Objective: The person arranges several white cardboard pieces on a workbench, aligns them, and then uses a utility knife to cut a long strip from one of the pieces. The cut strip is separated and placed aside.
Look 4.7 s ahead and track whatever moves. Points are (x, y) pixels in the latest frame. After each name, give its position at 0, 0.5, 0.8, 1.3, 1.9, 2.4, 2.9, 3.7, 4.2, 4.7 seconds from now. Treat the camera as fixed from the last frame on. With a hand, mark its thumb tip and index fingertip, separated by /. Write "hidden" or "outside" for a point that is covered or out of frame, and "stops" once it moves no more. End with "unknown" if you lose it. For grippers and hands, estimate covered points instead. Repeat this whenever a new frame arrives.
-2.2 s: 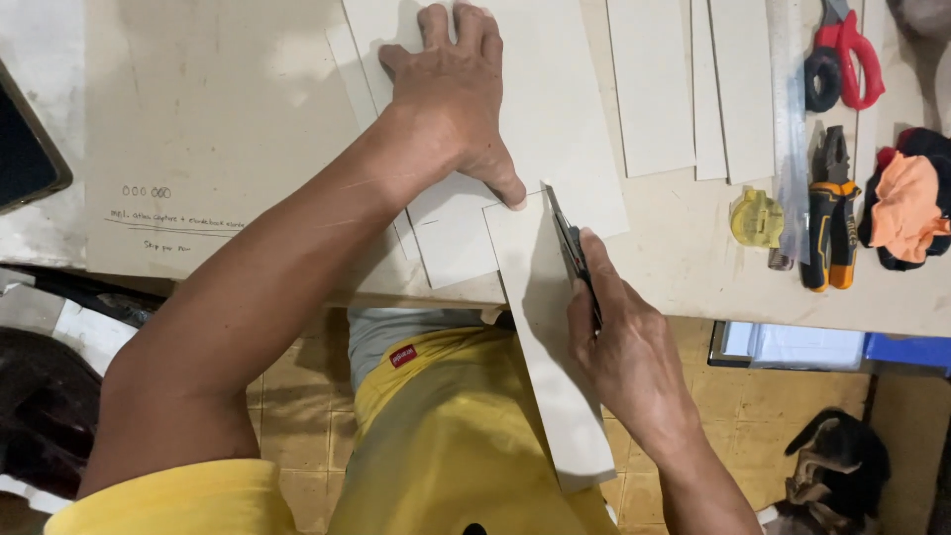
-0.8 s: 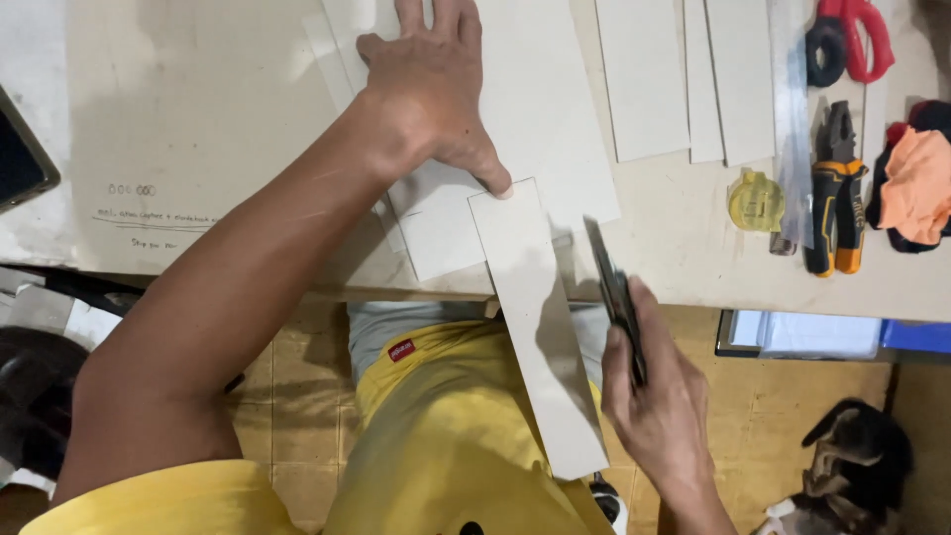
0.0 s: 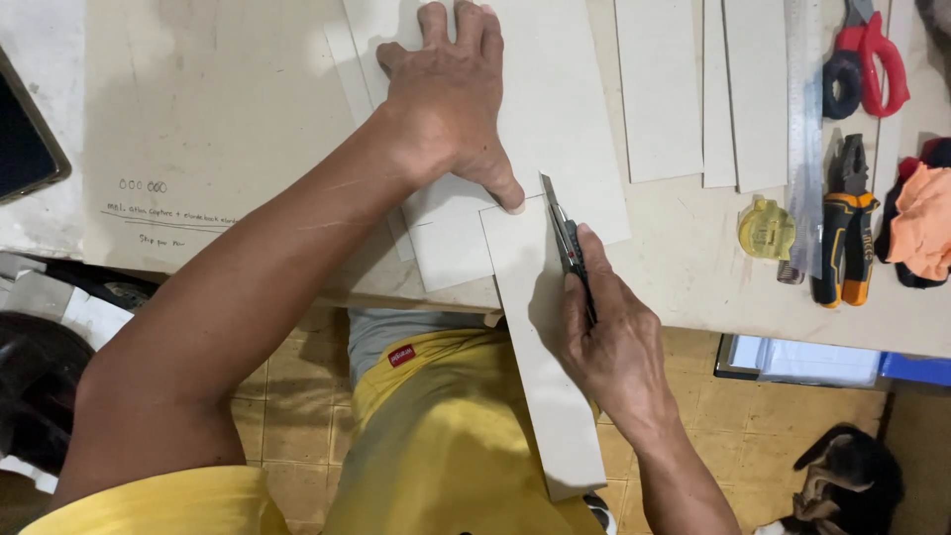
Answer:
utility knife: (569, 247) (570, 253) (569, 254) (626, 355) (585, 363) (797, 376) (713, 344) (662, 328) (559, 324) (681, 459)
long white cardboard strip: (542, 346) (540, 345) (541, 346) (539, 343) (537, 345) (740, 325) (669, 280) (582, 329) (637, 336) (614, 407)
left hand: (516, 218)/(481, 38) (517, 220)/(484, 35) (519, 219)/(486, 29) (513, 221)/(489, 37) (514, 224)/(483, 38) (521, 216)/(484, 33) (516, 214)/(470, 129) (517, 208)/(473, 128) (519, 200)/(482, 137) (516, 205)/(481, 126)
right hand: (572, 286)/(588, 227) (574, 299)/(588, 233) (573, 302)/(587, 236) (600, 378)/(615, 391) (572, 390)/(569, 378) (739, 388)/(753, 377) (669, 340)/(677, 353) (659, 333)/(665, 322) (554, 336)/(577, 314) (651, 460)/(655, 444)

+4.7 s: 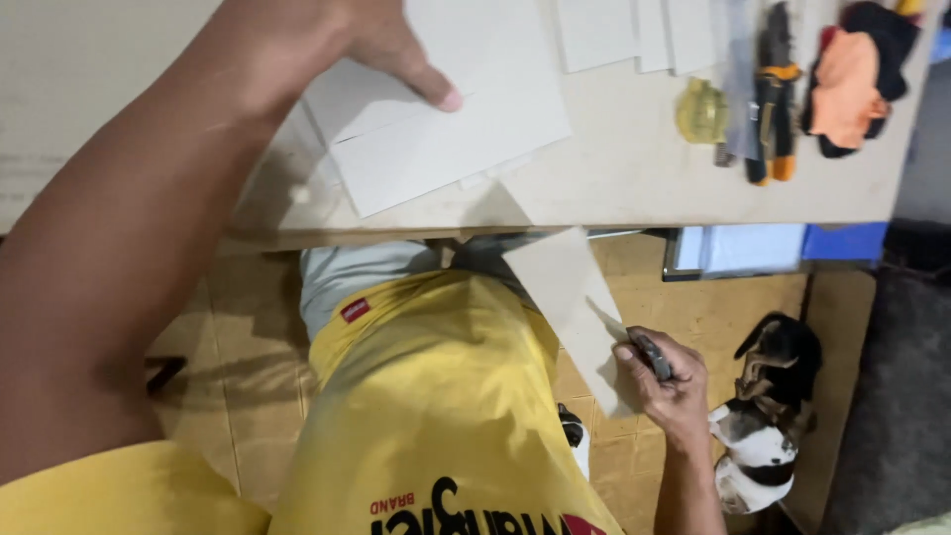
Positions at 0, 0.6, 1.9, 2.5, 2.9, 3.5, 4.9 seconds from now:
utility knife: (646, 351) (634, 333) (584, 277) (567, 266) stops
long white cardboard strip: (580, 315) (566, 297) (525, 283) (510, 269) (507, 266) stops
left hand: (455, 114)/(403, 30) (453, 117)/outside (471, 80)/outside (462, 124)/outside (457, 124)/outside stops
right hand: (619, 357)/(621, 343) (602, 337)/(599, 344) (553, 296)/(551, 269) (537, 284)/(532, 257) stops

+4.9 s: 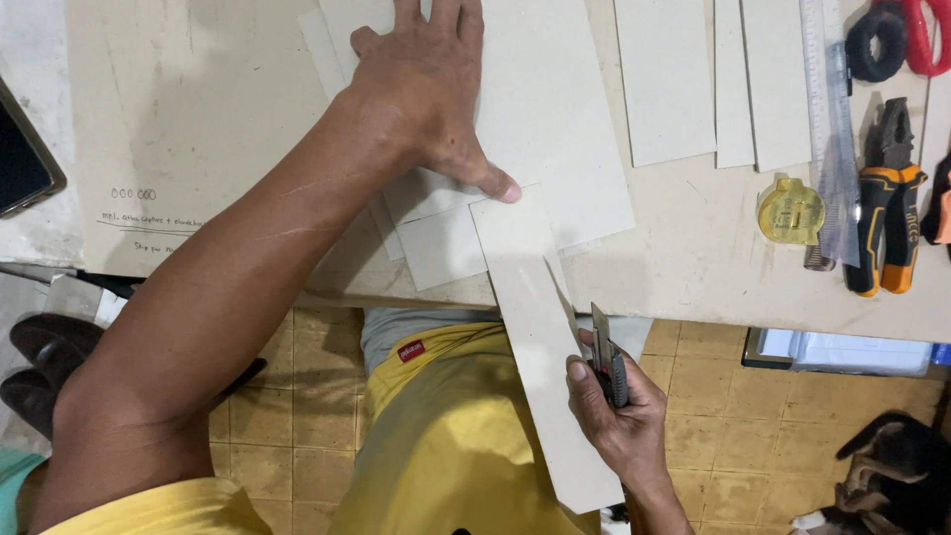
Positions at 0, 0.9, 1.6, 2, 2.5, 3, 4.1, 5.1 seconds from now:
utility knife: (608, 357) (656, 320) (563, 237) (565, 244) (573, 274) (581, 310) outside outside
left hand: (512, 209)/outside (514, 214)/outside (517, 212)/(469, 16) (520, 212)/(478, 8) (523, 209)/(480, 28) (520, 209)/(473, 43) (504, 207)/(469, 7) (501, 210)/(468, 23)
right hand: (574, 370)/(574, 337) (644, 352)/(667, 305) (570, 277)/(580, 214) (576, 289)/(580, 223) (583, 324)/(590, 258) (583, 367)/(596, 305) (513, 36)/outside (491, 31)/outside

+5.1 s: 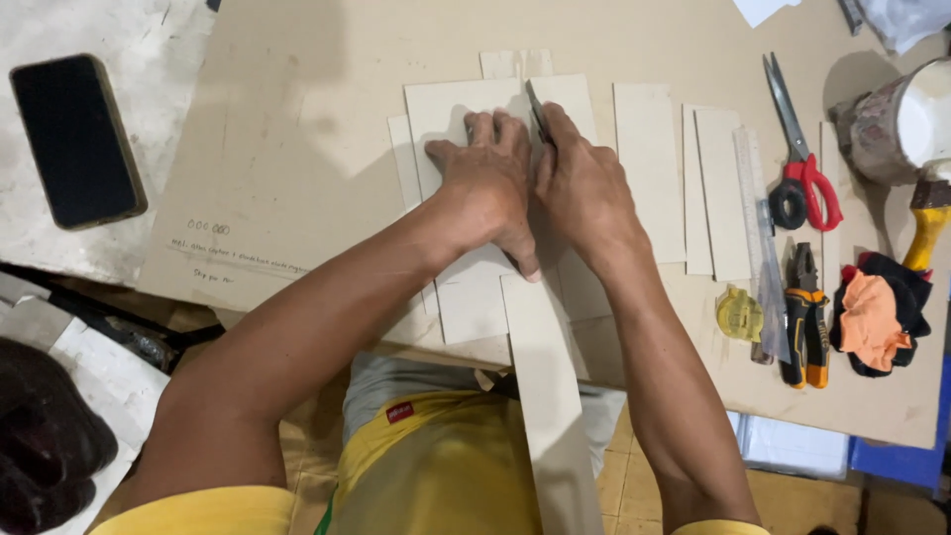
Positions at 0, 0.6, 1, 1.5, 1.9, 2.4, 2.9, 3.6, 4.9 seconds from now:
utility knife: (538, 113) (560, 225) (577, 306) (584, 353) (584, 378) (627, 343) (545, 122) (536, 110) (582, 372)
left hand: (527, 283)/(515, 144) (537, 284)/(524, 132) (540, 283)/(520, 139) (538, 285)/(523, 142) (539, 285)/(522, 142) (535, 282)/(520, 123) (531, 280)/(519, 138) (532, 283)/(529, 141) (536, 286)/(517, 150)
right hand: (544, 154)/(542, 107) (569, 260)/(569, 207) (580, 343)/(585, 289) (586, 397)/(593, 340) (587, 428)/(596, 369) (625, 385)/(643, 335) (551, 160)/(557, 115) (549, 139)/(544, 105) (584, 426)/(592, 367)

